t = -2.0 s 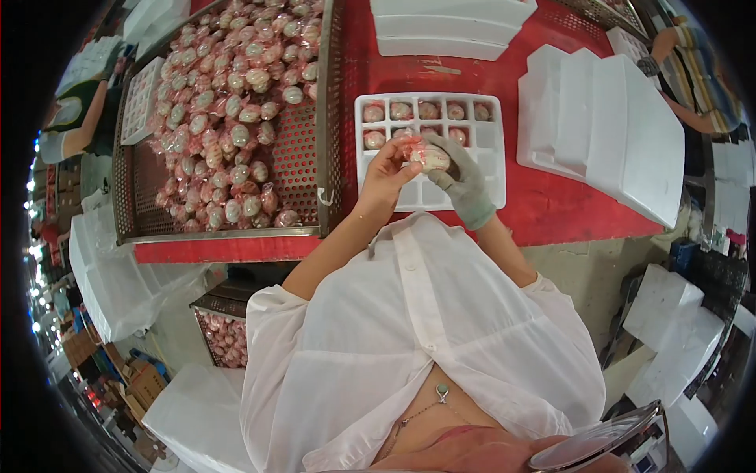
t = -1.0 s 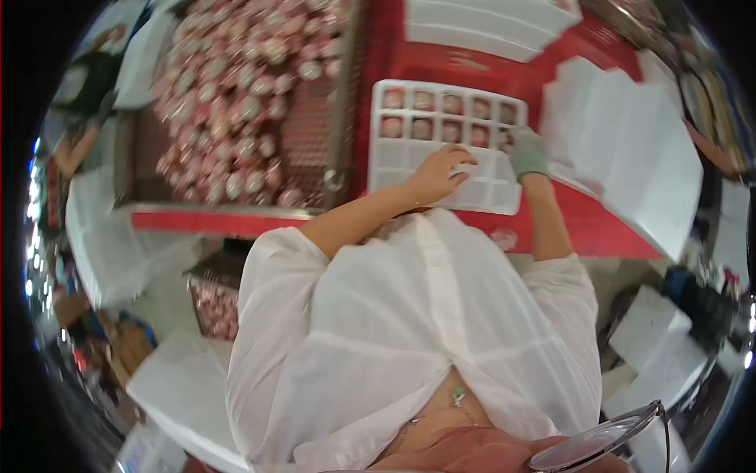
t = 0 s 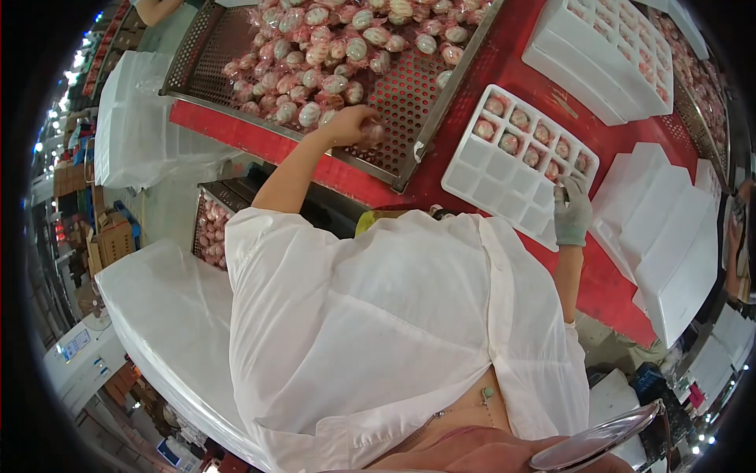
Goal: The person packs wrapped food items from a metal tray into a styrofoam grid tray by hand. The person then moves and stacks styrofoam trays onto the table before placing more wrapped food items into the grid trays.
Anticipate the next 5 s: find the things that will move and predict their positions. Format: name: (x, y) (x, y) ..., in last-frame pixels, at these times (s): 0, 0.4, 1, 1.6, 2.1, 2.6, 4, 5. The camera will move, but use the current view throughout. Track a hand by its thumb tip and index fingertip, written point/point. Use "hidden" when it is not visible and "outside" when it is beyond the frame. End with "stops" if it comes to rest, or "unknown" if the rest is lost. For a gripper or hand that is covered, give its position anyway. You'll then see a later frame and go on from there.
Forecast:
round food item in red-printed wrapper: (371, 132) (392, 132) (488, 154) (510, 164) (502, 160) (499, 162) hidden hidden
left hand: (370, 136)/(378, 124) (393, 146)/(391, 116) (472, 141)/(472, 140) (505, 143)/(494, 138) (493, 133)/(492, 136) (491, 168)/(489, 144) (374, 107)/(373, 100) (457, 172)/(476, 132)
right hand: (558, 188)/(561, 177) (539, 189)/(541, 177) (489, 182)/(509, 124) (496, 190)/(509, 147) (495, 182)/(510, 149) (494, 181)/(506, 158) (472, 151)/(473, 152) (462, 168)/(465, 137)

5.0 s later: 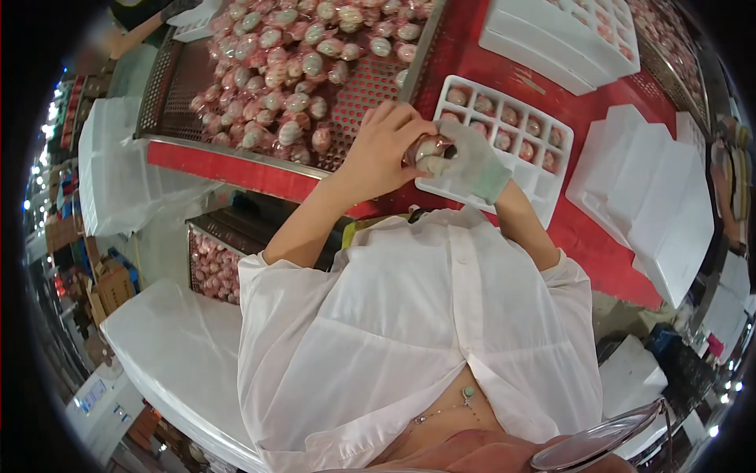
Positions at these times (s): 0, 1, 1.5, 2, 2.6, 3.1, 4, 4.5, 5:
round food item in red-printed wrapper: (429, 151) (446, 171) (468, 182) (484, 164) (468, 159) stops
round food item in red-printed wrapper: (289, 132) (289, 132) (289, 132) (289, 132) (289, 132) (297, 125) (475, 149) (481, 148) (484, 159)
left hand: (421, 170)/(432, 127) (458, 132)/(451, 140) (465, 157)/(469, 157) (471, 175)/(476, 167) (429, 152)/(435, 150) (304, 138)/(289, 119) (447, 127)/(455, 127) (455, 107)/(464, 121) (478, 123)/(477, 132)
right hand: (426, 165)/(426, 134) (450, 192)/(450, 159) (469, 197)/(477, 168) (481, 166)/(496, 155) (471, 155)/(473, 152) (474, 155)/(472, 145) (474, 164)/(481, 136) (473, 165)/(497, 138) (488, 173)/(484, 150)

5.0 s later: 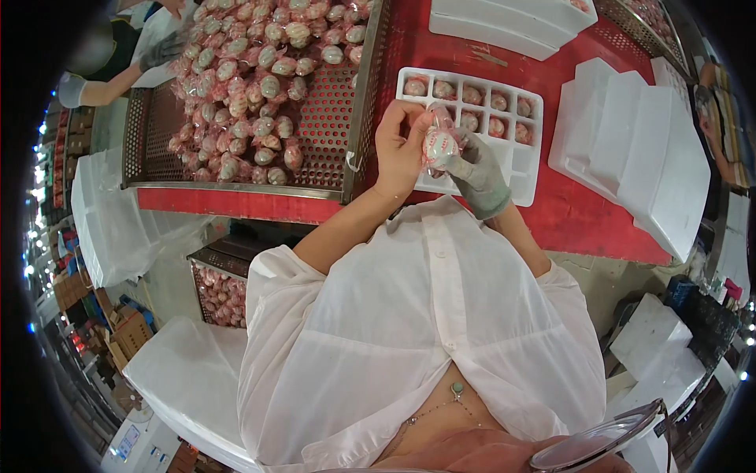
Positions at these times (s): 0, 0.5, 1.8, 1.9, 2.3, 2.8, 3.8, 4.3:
round food item in red-printed wrapper: (439, 145) (458, 150) (464, 151) stops
round food item in red-printed wrapper: hidden hidden hidden hidden hidden (314, 115) (446, 156) (453, 171)
left hand: (425, 111)/(426, 120) (454, 156)/(452, 138) (433, 154)/(435, 144) (387, 131)/(388, 122) (263, 135)/(245, 122) (304, 115)/(301, 112) (428, 112)/(427, 115) (452, 147)/(456, 151)
right hand: (444, 159)/(439, 137) (460, 170)/(468, 140) (465, 148)/(470, 147) (466, 146)/(468, 147) (464, 147)/(463, 137) (401, 158)/(401, 110) (444, 175)/(443, 142) (455, 184)/(462, 150)

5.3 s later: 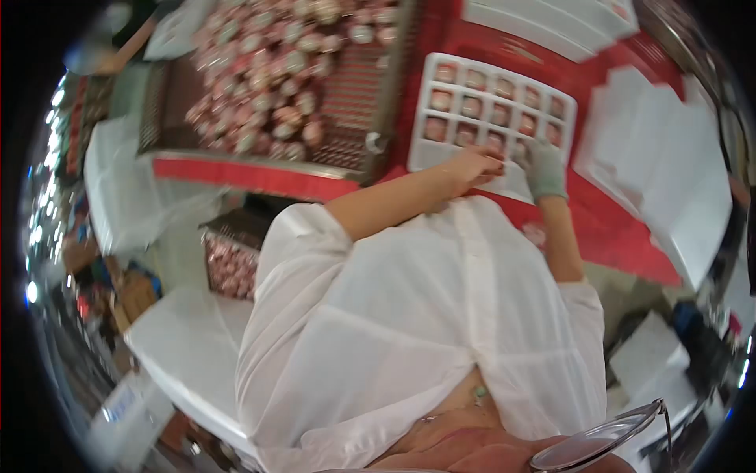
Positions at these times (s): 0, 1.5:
left hand: (498, 164)/(501, 158) (301, 122)/(303, 127)
right hand: (520, 155)/(525, 147) (475, 138)/(473, 114)

